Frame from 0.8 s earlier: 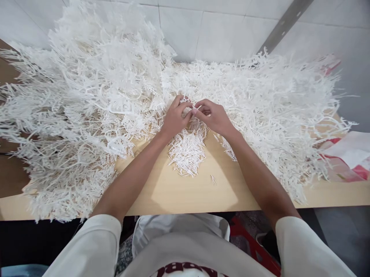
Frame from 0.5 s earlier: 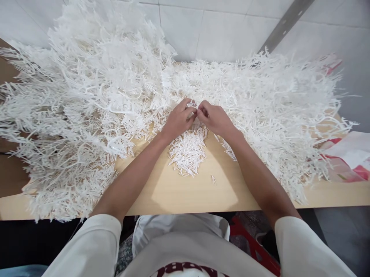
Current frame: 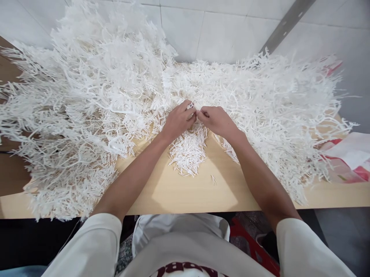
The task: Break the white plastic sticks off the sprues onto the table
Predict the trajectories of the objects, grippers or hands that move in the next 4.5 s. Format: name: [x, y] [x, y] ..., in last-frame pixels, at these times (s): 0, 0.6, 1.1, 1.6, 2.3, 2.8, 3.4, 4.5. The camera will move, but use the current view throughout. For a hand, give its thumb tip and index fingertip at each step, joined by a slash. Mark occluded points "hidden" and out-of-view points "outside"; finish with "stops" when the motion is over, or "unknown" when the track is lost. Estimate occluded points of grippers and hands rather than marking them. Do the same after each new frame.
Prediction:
small white plastic sprue with sticks: [191, 108] [188, 104] [189, 105] [187, 105] [190, 106] [192, 109] [187, 104] [183, 103]
left hand: [195, 114]/[193, 115] [194, 109]/[192, 108] [198, 112]/[193, 112] [195, 109]/[192, 109] [192, 109]/[193, 112] [193, 114]/[192, 116] [195, 108]/[193, 108] [191, 105]/[190, 104]
right hand: [199, 114]/[204, 121] [192, 106]/[197, 108] [199, 110]/[198, 114] [192, 112]/[195, 118] [195, 112]/[199, 118] [201, 121]/[207, 123] [194, 111]/[198, 110] [197, 106]/[204, 111]

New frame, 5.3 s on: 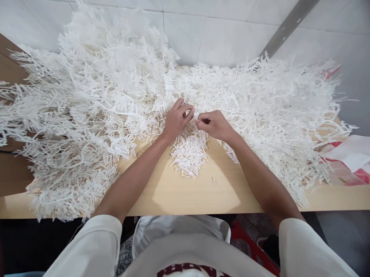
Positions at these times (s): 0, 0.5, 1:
right hand: [197, 123]/[206, 128] [197, 112]/[203, 125] [196, 107]/[197, 107]

